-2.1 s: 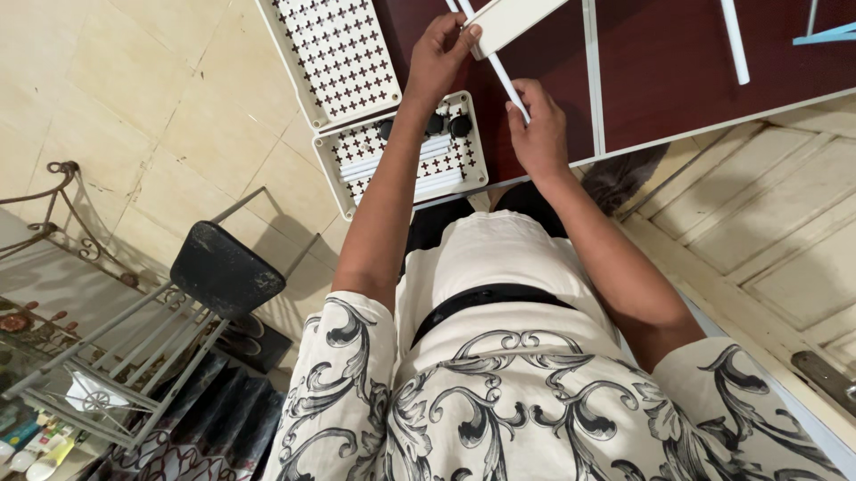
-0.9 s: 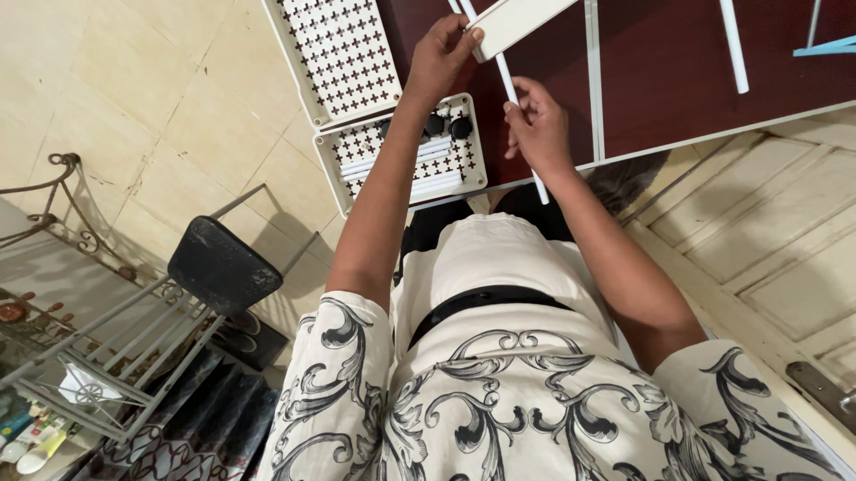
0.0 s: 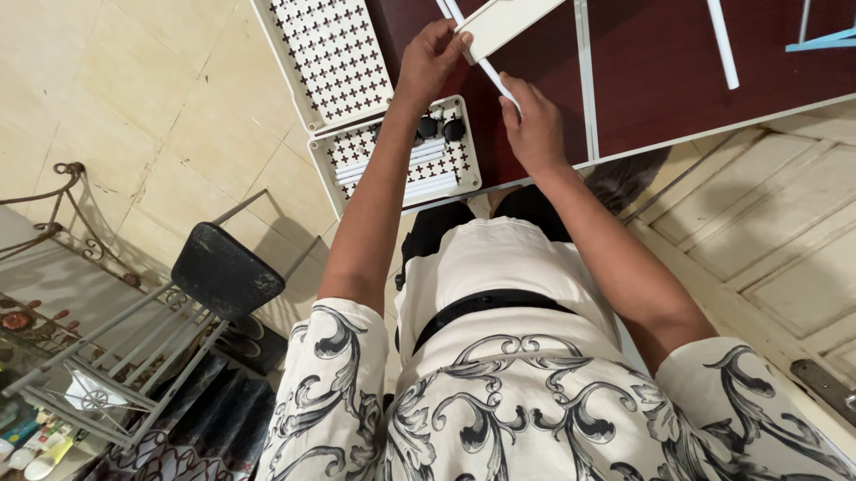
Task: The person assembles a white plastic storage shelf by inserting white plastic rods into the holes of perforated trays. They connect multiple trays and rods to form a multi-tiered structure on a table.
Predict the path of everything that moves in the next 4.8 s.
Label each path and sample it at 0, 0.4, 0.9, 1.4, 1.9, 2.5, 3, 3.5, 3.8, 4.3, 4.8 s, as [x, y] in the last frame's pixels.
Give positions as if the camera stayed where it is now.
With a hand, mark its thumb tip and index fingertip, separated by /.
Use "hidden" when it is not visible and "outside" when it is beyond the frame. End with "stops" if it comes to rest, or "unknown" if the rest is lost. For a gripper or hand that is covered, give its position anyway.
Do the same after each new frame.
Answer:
white plastic rod: [523, 119] [513, 127] [518, 125] [518, 96] [517, 102] [527, 133] [522, 124] [522, 123] [520, 128] [518, 129] [512, 123]
left hand: [468, 35]/[465, 27] [467, 33]/[463, 22] [467, 34]/[462, 32] [463, 79]/[448, 49] [465, 128]/[469, 111] [474, 116]/[472, 96] [452, 57]/[439, 27] [462, 42]/[457, 29] stops
right hand: [503, 96]/[503, 73] [495, 93]/[489, 81] [502, 108]/[499, 101] [531, 83]/[531, 84] [549, 82]/[560, 72] [499, 127]/[493, 107] [511, 116]/[506, 87] [511, 114]/[506, 88] [510, 114]/[506, 93] [506, 110]/[492, 104] [507, 104]/[491, 98]

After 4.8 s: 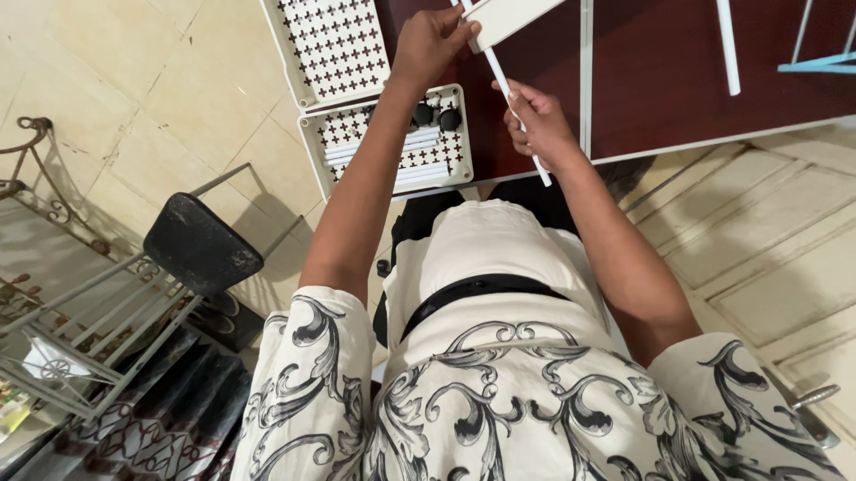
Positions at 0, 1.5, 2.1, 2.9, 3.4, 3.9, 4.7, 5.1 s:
white perforated shelf tray with attached rods: [515, 15] [415, 118] stops
white plastic rod: [518, 116] [535, 123] [535, 123] [535, 123] [535, 123] [535, 123] [424, 157] [425, 158]
white plastic rod: hidden [429, 163] [432, 164] [432, 150] [502, 146] [504, 128] [636, 62] [626, 53]
left hand: [476, 29]/[471, 15] [405, 167]/[411, 157] [403, 169]/[411, 161] [401, 158]/[401, 140] [432, 148]/[434, 126] [446, 134]/[445, 116] [426, 114]/[421, 97] [432, 114]/[421, 96]
right hand: [510, 97]/[494, 89] [465, 151]/[459, 140] [464, 166]/[457, 155] [469, 156]/[468, 144] [474, 155]/[473, 139] [489, 133]/[491, 114] [618, 59]/[629, 31] [604, 56]/[609, 30]

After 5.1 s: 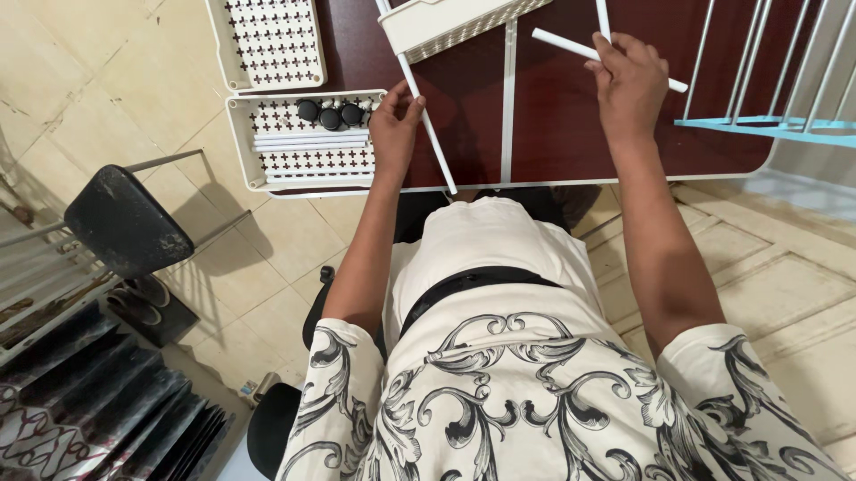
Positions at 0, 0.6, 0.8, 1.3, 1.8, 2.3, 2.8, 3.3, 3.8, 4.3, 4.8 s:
white perforated shelf tray with attached rods: [468, 19] [471, 19] [470, 17] [472, 26] [466, 38] [473, 37] [464, 39] [483, 41] [489, 32] [494, 26] [574, 32]
white plastic rod: [428, 123] [425, 117] [420, 112] [436, 114] [458, 120] [469, 120] [531, 135] [561, 136] [571, 126] [580, 118] [660, 111]
white plastic rod: [610, 60] [613, 60] [597, 72] [588, 49] [546, 1] outside [563, 2] [570, 6] [579, 9] [621, 43] [560, 130]
left hand: [422, 99]/[413, 81] [423, 89]/[418, 65] [420, 82]/[409, 53] [438, 81]/[426, 47] [467, 80]/[452, 42] [421, 60]/[392, 10] [431, 57]/outside [449, 64]/outside [458, 66]/outside [438, 68]/outside [488, 56]/outside
right hand: [590, 62]/[598, 37] [597, 62]/[602, 34] [583, 70]/[592, 46] [573, 54]/[579, 26] [505, 13]/outside [516, 19]/outside [546, 29]/outside [543, 34]/[537, 29] [553, 39]/[554, 18] [615, 54]/[622, 12] [550, 132]/[551, 105]

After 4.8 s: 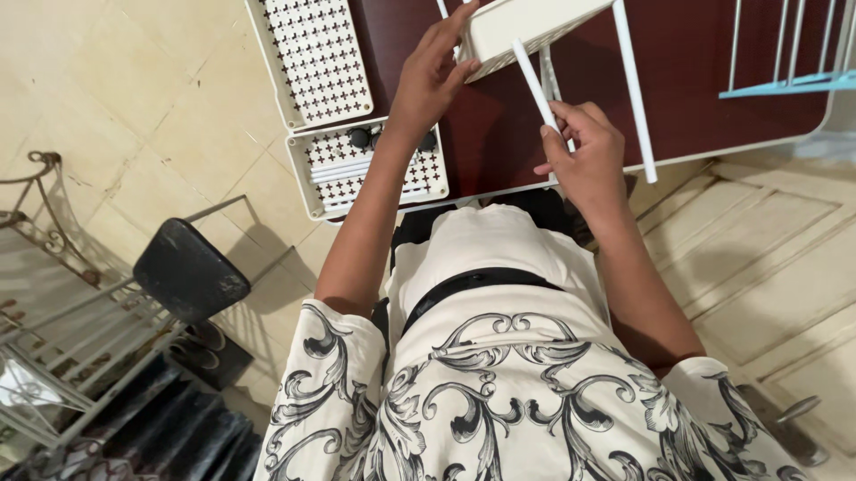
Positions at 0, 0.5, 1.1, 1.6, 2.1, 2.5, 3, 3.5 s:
white perforated shelf tray with attached rods: [528, 27] [566, 30] [571, 31] [569, 27] [577, 31] [575, 32] [564, 34] [547, 41]
white plastic rod: [635, 91] [688, 95] [694, 97] [689, 98] [683, 101] [679, 102] [672, 103] [682, 95]
white plastic rod: [551, 124] [557, 138] [558, 141] [552, 144] [549, 151] [548, 150] [545, 147] [560, 128]
left hand: [477, 65]/[469, 2] [512, 32]/[510, 6] [523, 20]/outside [521, 26]/outside [526, 31]/[529, 1] [523, 32]/[523, 3] [515, 30]/[512, 13] [459, 92]/[454, 54]
right hand: [542, 127]/[540, 102] [547, 143]/[549, 120] [547, 140]/[549, 116] [546, 137]/[534, 133] [547, 139]/[528, 131] [552, 136]/[528, 135] [547, 133]/[535, 113] [541, 132]/[543, 99]

